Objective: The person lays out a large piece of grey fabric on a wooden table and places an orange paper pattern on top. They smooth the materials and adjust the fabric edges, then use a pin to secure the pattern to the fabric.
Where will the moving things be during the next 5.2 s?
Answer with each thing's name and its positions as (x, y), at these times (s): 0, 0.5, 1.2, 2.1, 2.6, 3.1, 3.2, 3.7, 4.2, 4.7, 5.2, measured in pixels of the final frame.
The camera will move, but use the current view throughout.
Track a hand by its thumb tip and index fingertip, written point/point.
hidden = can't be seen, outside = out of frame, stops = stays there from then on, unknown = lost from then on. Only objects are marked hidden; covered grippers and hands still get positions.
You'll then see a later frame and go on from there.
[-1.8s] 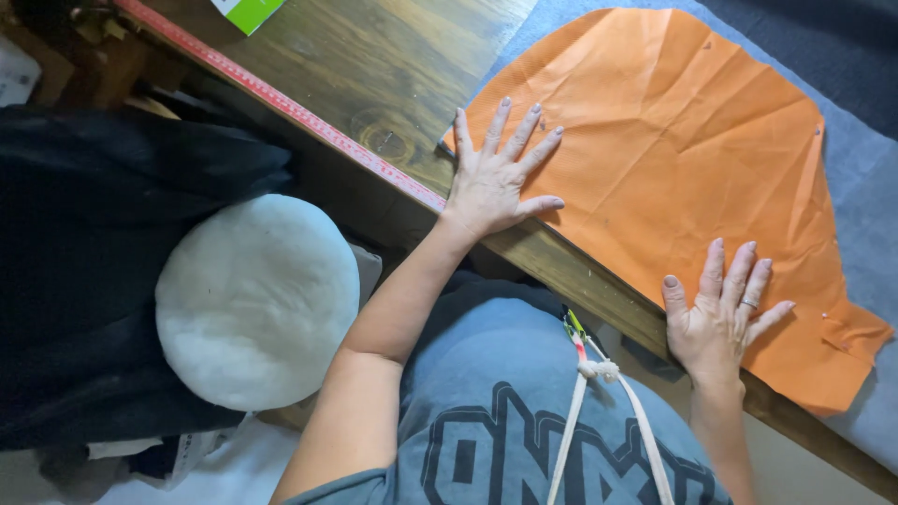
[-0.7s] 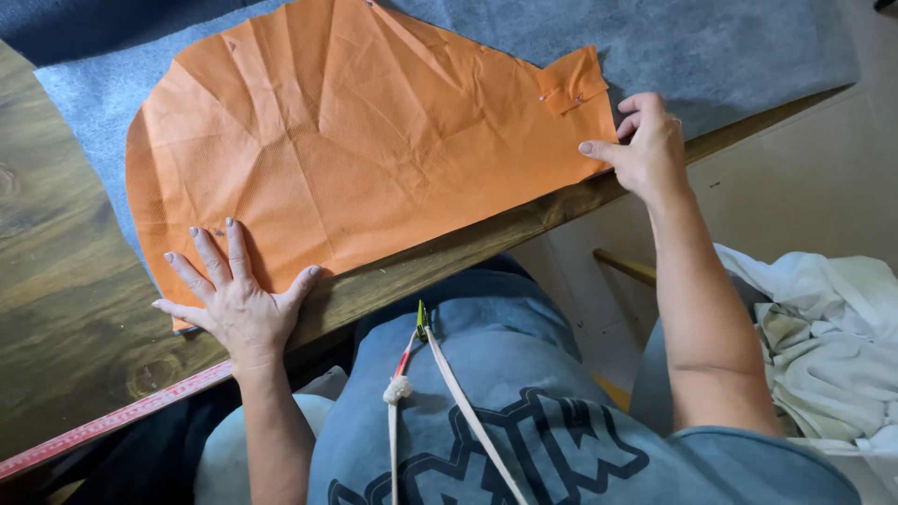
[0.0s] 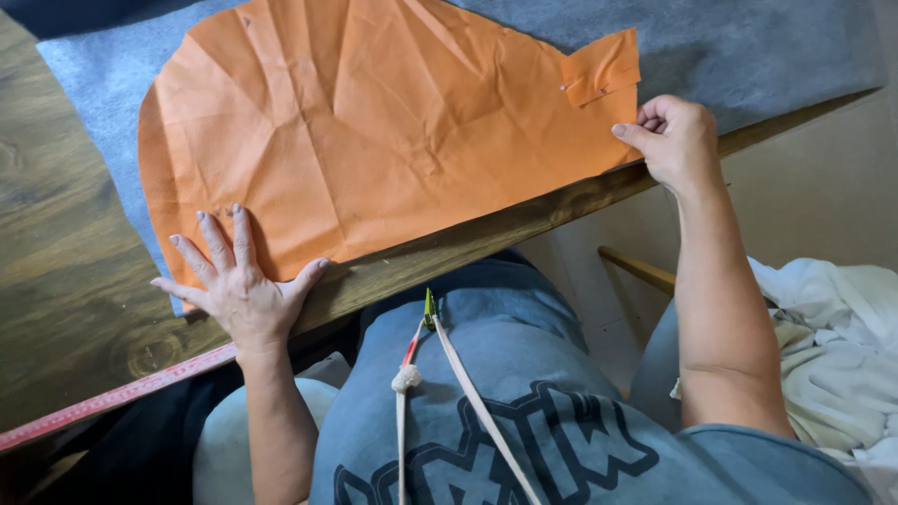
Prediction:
orange paper pattern: (372, 133) (367, 137) (366, 139) (362, 141) (339, 147) stops
left hand: (326, 262)/(237, 208) (532, 239)/(557, 193) (535, 244)/(553, 186) (533, 231)/(553, 185) (535, 229)/(550, 189) (493, 78)/(460, 17) (484, 77)/(441, 7) (484, 82)/(427, 2) (481, 70)/outside (352, 85)/(323, 30) (359, 125)/(342, 103)
right hand: (616, 129)/(639, 134) (615, 127)/(647, 108) (586, 164)/(603, 120) (623, 149)/(643, 126) (524, 141)/(527, 86) (486, 169)/(479, 107) (486, 170)/(479, 107) (484, 170)/(476, 106) (487, 170)/(479, 106) (493, 169)/(485, 104) (493, 164)/(487, 99)

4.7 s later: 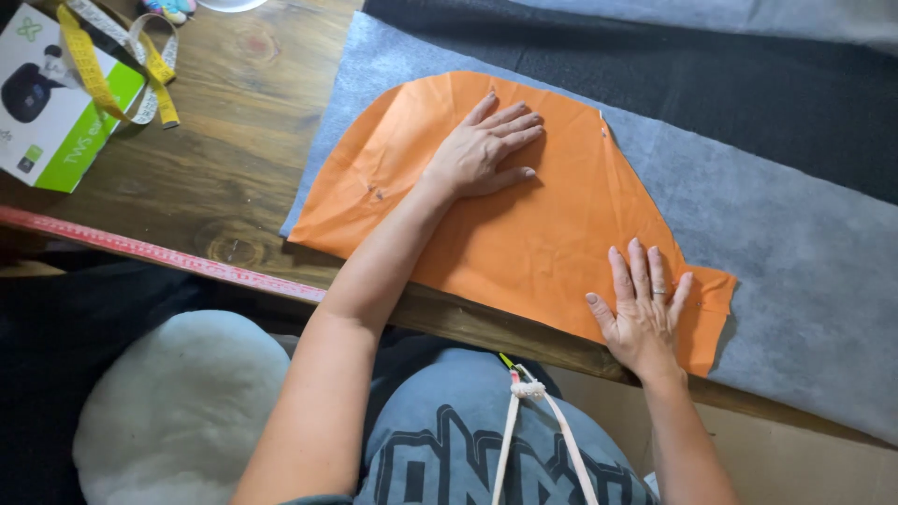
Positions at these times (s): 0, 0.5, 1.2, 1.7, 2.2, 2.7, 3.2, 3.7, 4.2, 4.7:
left hand: (535, 174)/(542, 128) (517, 200)/(517, 179) (428, 244)/(398, 185) (431, 244)/(391, 178) (375, 86)/(343, 76) (386, 40)/(362, 17) (386, 40)/(363, 23) (390, 44)/(357, 4) (502, 171)/(491, 103) (501, 177)/(490, 106)
right hand: (589, 299)/(616, 251) (593, 296)/(618, 248) (594, 292)/(623, 243) (595, 295)/(619, 246) (597, 294)/(621, 246) (595, 293)/(618, 246) (597, 295)/(618, 248) (596, 292)/(619, 245) (596, 292)/(619, 246) (518, 214)/(553, 167)

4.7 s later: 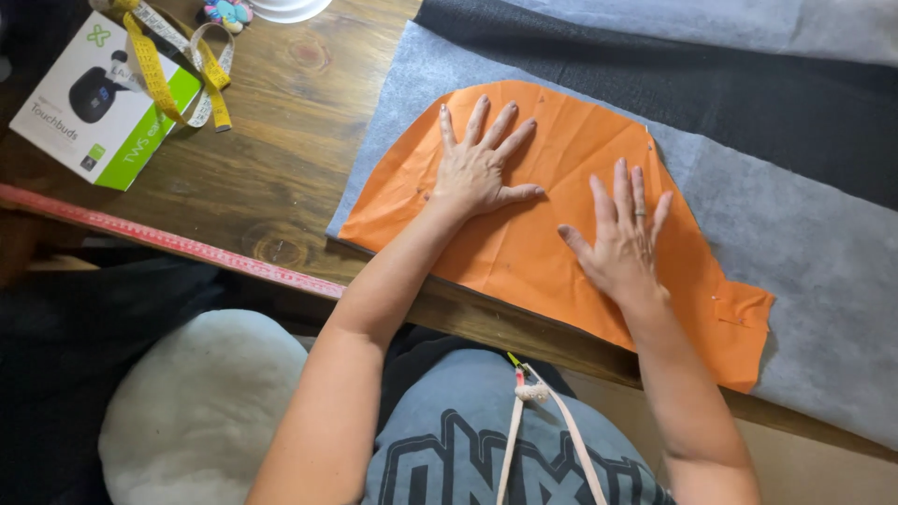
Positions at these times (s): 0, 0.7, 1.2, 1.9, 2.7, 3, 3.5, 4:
left hand: (543, 193)/(534, 125) (394, 203)/(367, 180) (381, 221)/(356, 227) (540, 274)/(507, 192) (490, 256)/(431, 188) (491, 257)/(431, 188) (483, 261)/(424, 195) (477, 263)/(412, 192)
right hand: (561, 231)/(596, 186) (541, 214)/(573, 162) (533, 216)/(570, 161) (522, 242)/(567, 162) (522, 238)/(570, 161) (523, 238)/(569, 162) (520, 236)/(568, 163) (539, 147)/(564, 105)

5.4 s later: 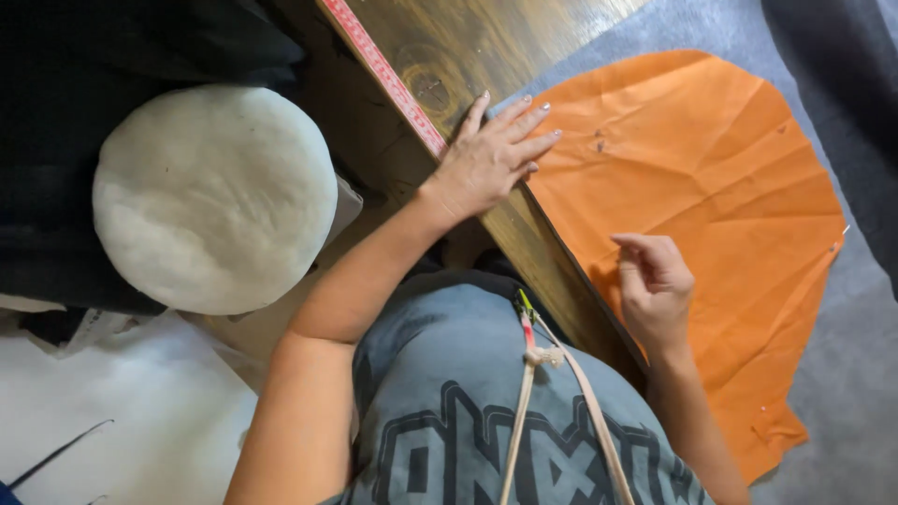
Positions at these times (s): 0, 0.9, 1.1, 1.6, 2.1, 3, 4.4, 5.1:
orange paper pattern: (695, 238) (687, 259) (686, 257) (684, 259) (688, 268) (685, 270) stops
large grey fabric: (852, 351) (837, 355) (840, 359) (842, 355) (844, 362) stops
small sewing pin: hidden hidden (555, 158) (517, 153) (526, 143) (526, 134) (537, 129) (528, 133)
left hand: (536, 167)/(557, 140) (501, 129)/(496, 145) (511, 151)/(503, 147) (512, 145)/(496, 111) (509, 141)/(506, 116) (514, 127)/(505, 112) (519, 125)/(518, 103) (508, 123)/(514, 103)
right hand: (629, 251)/(617, 235) (586, 232)/(592, 212) (575, 154)/(586, 152) (541, 146)/(551, 153) (539, 131)/(546, 139) (543, 126)/(547, 137) (544, 126)/(552, 115) (540, 214)/(546, 193)

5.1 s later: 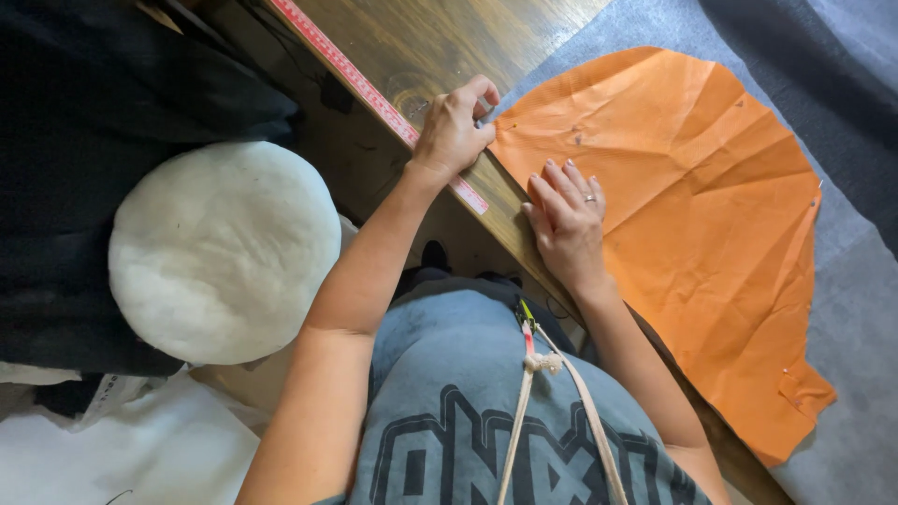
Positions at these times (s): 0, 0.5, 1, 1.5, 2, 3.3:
left hand: (489, 124)/(492, 105) (545, 189)/(565, 159) (588, 162)/(585, 123) (635, 177)/(619, 81) (639, 178)/(629, 83) (634, 179)/(632, 88)
right hand: (530, 200)/(533, 180) (531, 233)/(539, 190) (525, 281)/(557, 221) (546, 298)/(570, 238) (637, 321)/(701, 302) (761, 442)/(803, 461)

